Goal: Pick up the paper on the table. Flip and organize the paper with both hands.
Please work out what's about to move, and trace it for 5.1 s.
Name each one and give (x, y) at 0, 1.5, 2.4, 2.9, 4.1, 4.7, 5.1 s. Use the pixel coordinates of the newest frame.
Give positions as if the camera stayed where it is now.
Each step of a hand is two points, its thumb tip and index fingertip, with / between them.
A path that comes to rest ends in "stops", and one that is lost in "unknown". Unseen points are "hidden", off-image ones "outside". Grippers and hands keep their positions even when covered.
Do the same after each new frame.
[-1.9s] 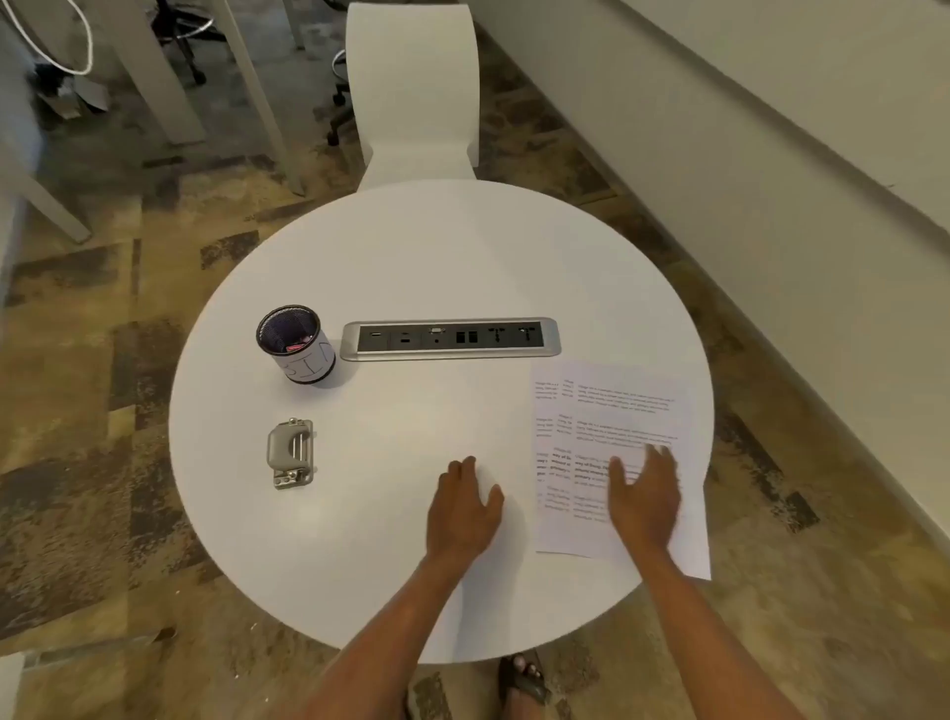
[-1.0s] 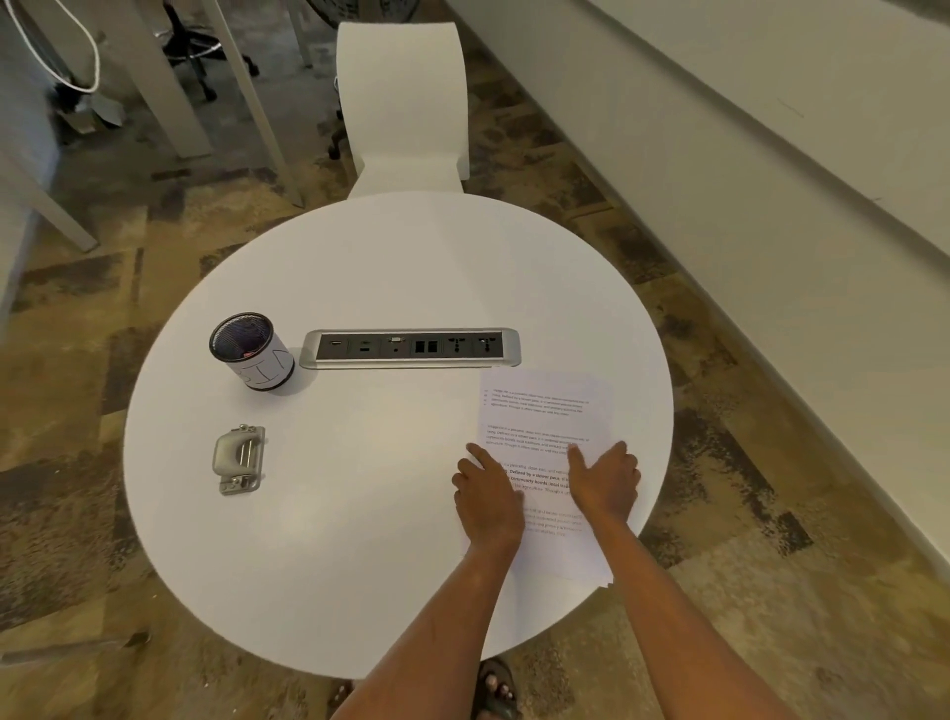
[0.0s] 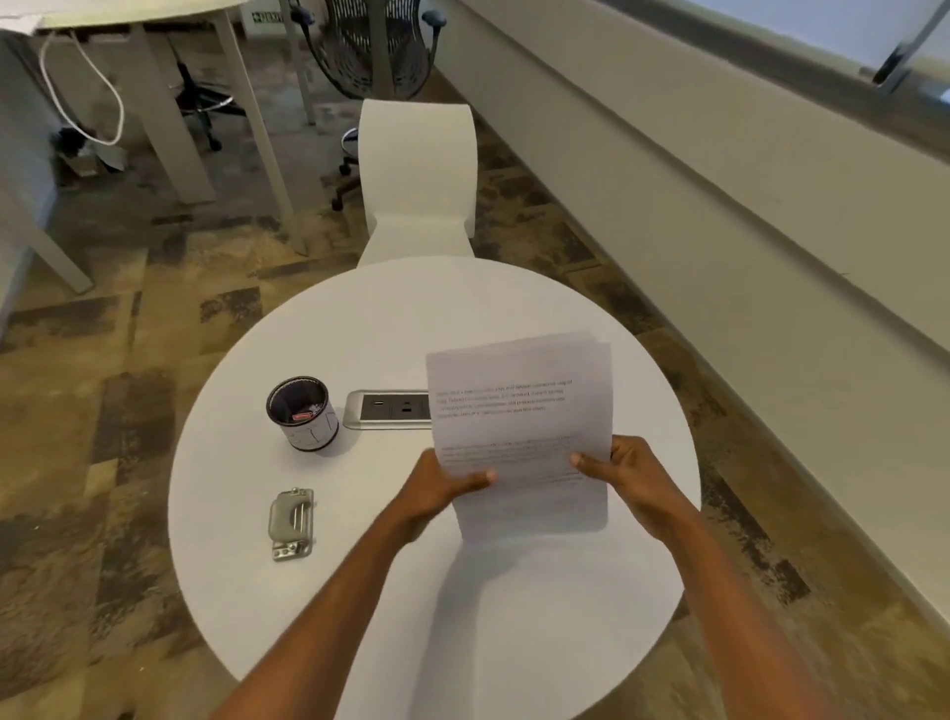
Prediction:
stack of printed paper sheets: (522, 436) (494, 448) (489, 453) (479, 471) (505, 453) (494, 433) (494, 443)
left hand: (496, 472)/(491, 443) (448, 459)/(449, 435) (404, 425)/(410, 422) (404, 471)/(409, 447) (392, 444)/(379, 407) (449, 432)/(460, 421) (453, 452)/(458, 433)
right hand: (566, 458)/(556, 443) (524, 488)/(521, 470) (564, 433)/(559, 433) (555, 500)/(557, 463) (587, 438)/(577, 439) (578, 392)/(606, 342) (535, 463)/(528, 453)

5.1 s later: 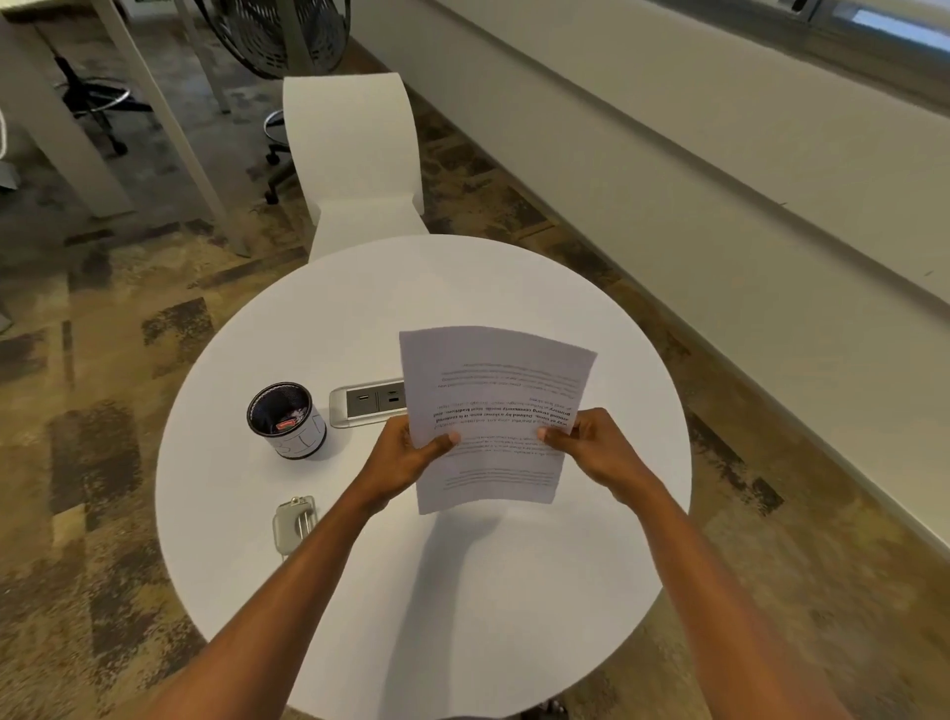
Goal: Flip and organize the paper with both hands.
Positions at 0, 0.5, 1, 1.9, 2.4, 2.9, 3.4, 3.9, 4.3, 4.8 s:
stack of printed paper sheets: (494, 417) (501, 404) (495, 430) (505, 425) (500, 430) (498, 446) (495, 456) (505, 442) (514, 434) (477, 428)
left hand: (455, 433)/(455, 413) (447, 416)/(452, 397) (442, 442)/(443, 425) (431, 400)/(433, 403) (406, 411)/(416, 413) (406, 441)/(415, 429) (403, 458)/(411, 446) (393, 434)/(390, 420) (453, 439)/(451, 413) (420, 416)/(431, 407)
right hand: (537, 429)/(529, 421) (546, 419)/(536, 411) (538, 467)/(530, 452) (568, 389)/(549, 386) (599, 431)/(592, 416) (580, 440)/(573, 417) (578, 468)/(572, 450) (587, 436)/(580, 436) (571, 379)/(553, 378) (577, 433)/(571, 402)

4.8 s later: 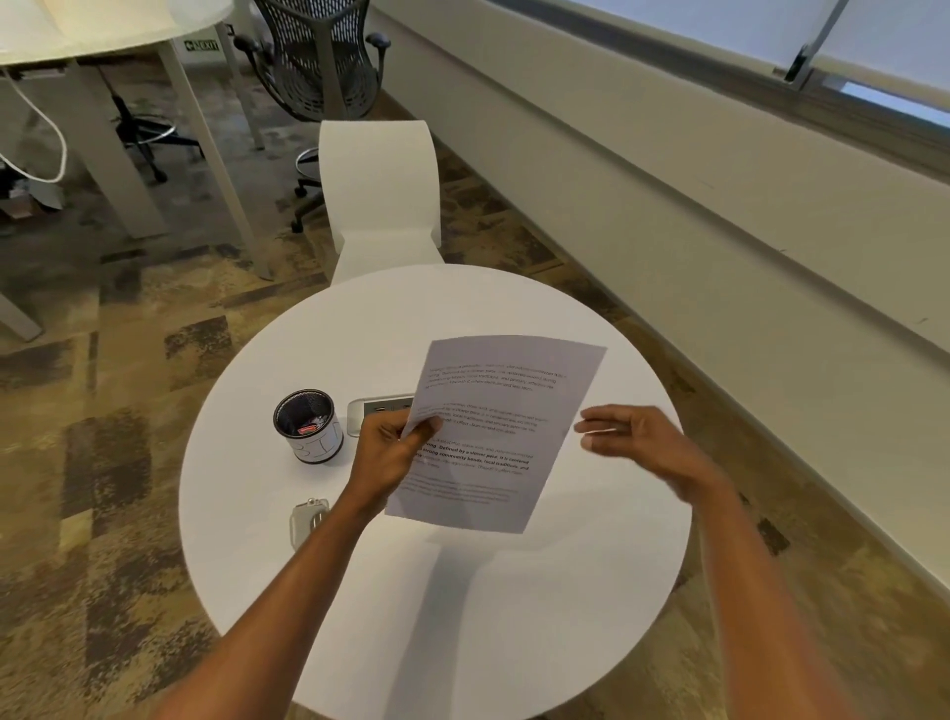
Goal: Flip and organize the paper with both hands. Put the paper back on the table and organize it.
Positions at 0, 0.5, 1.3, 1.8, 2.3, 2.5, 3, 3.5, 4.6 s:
stack of printed paper sheets: (491, 432) (502, 430) (520, 440) (530, 468) (516, 487) (519, 501) (540, 524) (523, 524) (502, 520)
grey metal hole punch: (309, 523) (309, 523) (309, 523) (302, 529) (303, 518) (347, 503) (432, 504) stops
left hand: (439, 418)/(450, 411) (448, 441)/(456, 427) (448, 464)/(453, 455) (291, 504)/(278, 509) (323, 513)/(322, 514) (364, 504)/(363, 502) (435, 505)/(432, 502) (435, 506)/(422, 503) (439, 505)/(400, 520)
right hand: (583, 441)/(578, 413) (544, 451)/(538, 444) (550, 467)/(544, 452) (566, 483)/(560, 479) (549, 496)/(546, 484) (551, 513)/(549, 503) (566, 538)/(564, 529) (551, 533)/(547, 526) (529, 530)/(527, 522)

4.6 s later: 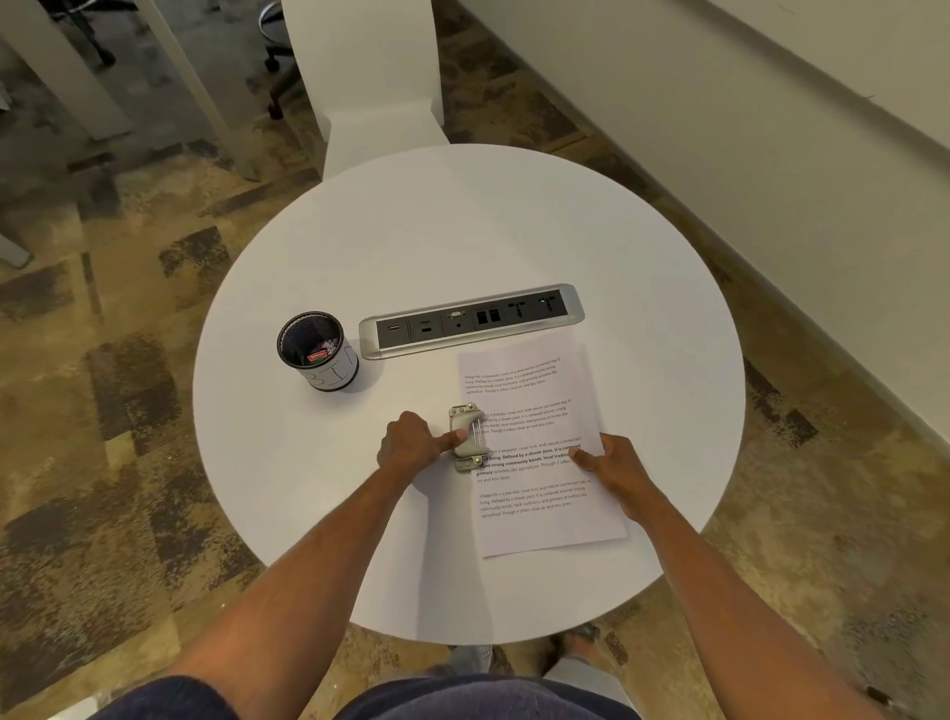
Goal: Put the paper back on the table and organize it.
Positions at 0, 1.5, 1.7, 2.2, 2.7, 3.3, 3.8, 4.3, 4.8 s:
stack of printed paper sheets: (537, 442) (562, 426) (562, 426) (569, 421) (617, 347) (634, 341) (620, 350) (647, 355) (650, 385)
grey metal hole punch: (468, 436) (402, 445) (367, 451) (354, 458) stops
left hand: (470, 431)/(429, 448) (392, 442)/(391, 455) (358, 447)/(356, 462) (348, 454)/(344, 471) (487, 388)/(484, 379) (554, 367)/(558, 358) (558, 383)/(554, 367) (579, 351)/(582, 355) (592, 406)/(595, 415)
right hand: (568, 452)/(564, 443) (594, 442)/(591, 430) (593, 441)/(589, 428) (602, 438)/(598, 426) (657, 389)/(647, 372) (675, 366)/(670, 338) (679, 381)/(665, 365) (701, 356)/(698, 347) (693, 385)/(691, 383)

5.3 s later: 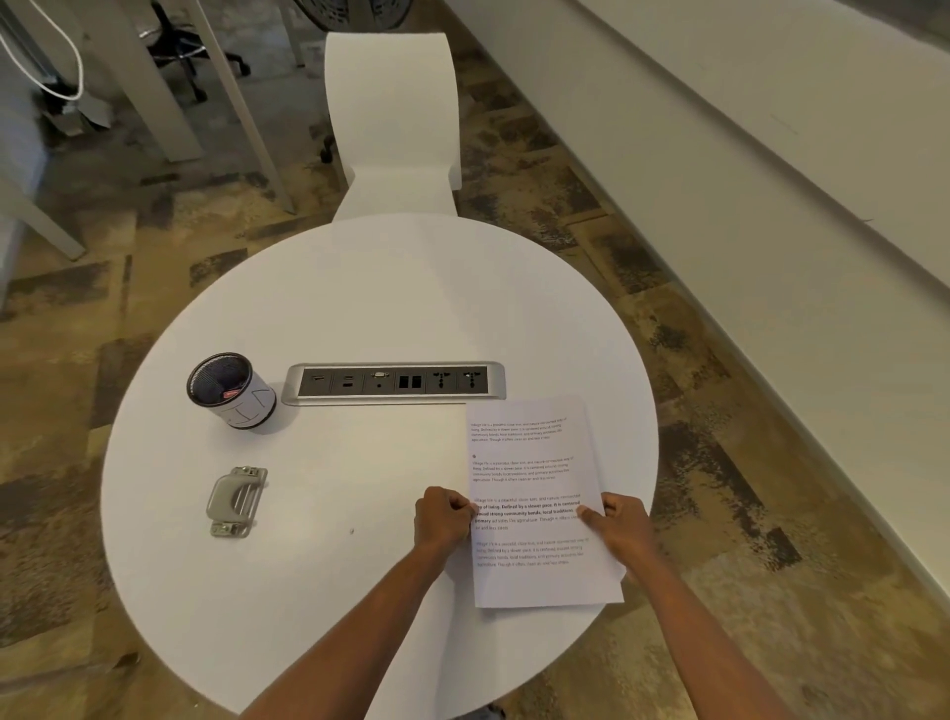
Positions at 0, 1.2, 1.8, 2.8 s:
left hand: (475, 509)/(475, 519) (346, 535)/(343, 539) (313, 575)/(332, 564) (187, 376)/(199, 377)
right hand: (579, 511)/(585, 519) (473, 547)/(479, 523) (462, 553)/(475, 520) (461, 571)/(473, 532)

